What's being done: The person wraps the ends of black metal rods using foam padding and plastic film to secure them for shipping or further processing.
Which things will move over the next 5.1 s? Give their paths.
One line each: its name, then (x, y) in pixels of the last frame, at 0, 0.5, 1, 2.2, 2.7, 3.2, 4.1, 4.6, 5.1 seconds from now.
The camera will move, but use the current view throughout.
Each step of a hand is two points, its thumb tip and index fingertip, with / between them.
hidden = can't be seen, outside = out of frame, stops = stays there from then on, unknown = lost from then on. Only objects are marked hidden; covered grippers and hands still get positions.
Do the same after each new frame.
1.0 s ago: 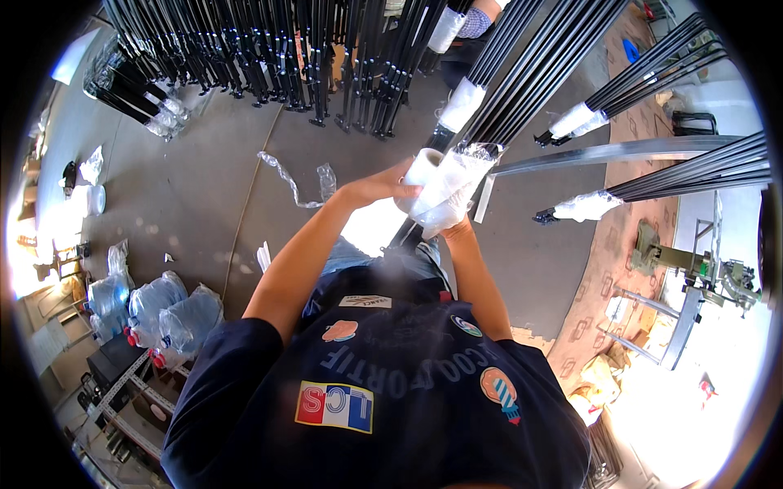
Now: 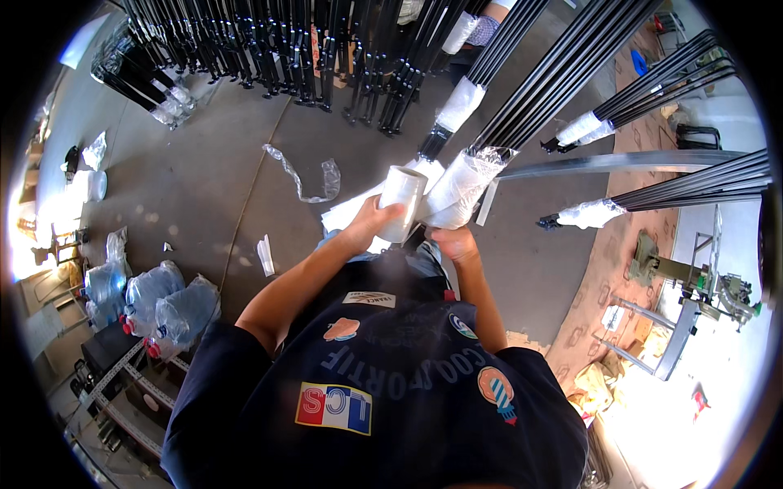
roll of clear plastic film: (400, 203) (387, 193) (316, 185) (364, 208) (336, 234) (327, 240) (377, 212) (414, 204) hidden
bundle of black metal rods with a wrapped end: (480, 167) (471, 165) (481, 167) (488, 108) stops
white foam sheet: hidden hidden hidden hidden (378, 245) (375, 243) (413, 247) (403, 251) (452, 336)
left hand: (403, 206)/(408, 199) (387, 188)/(394, 190) (321, 179)/(324, 184) (369, 206)/(365, 210) (338, 237)/(339, 244) (333, 240)/(331, 246) (390, 214)/(371, 214) (380, 227)/(382, 222) (163, 285)/(86, 143)
right hand: (436, 236)/(433, 196) (441, 233)/(423, 180) (450, 228)/(430, 173) (514, 135)/(505, 134) (378, 231)/(371, 223) (377, 227)/(372, 226) (422, 231)/(418, 229) (407, 232)/(405, 230) (453, 307)/(481, 245)

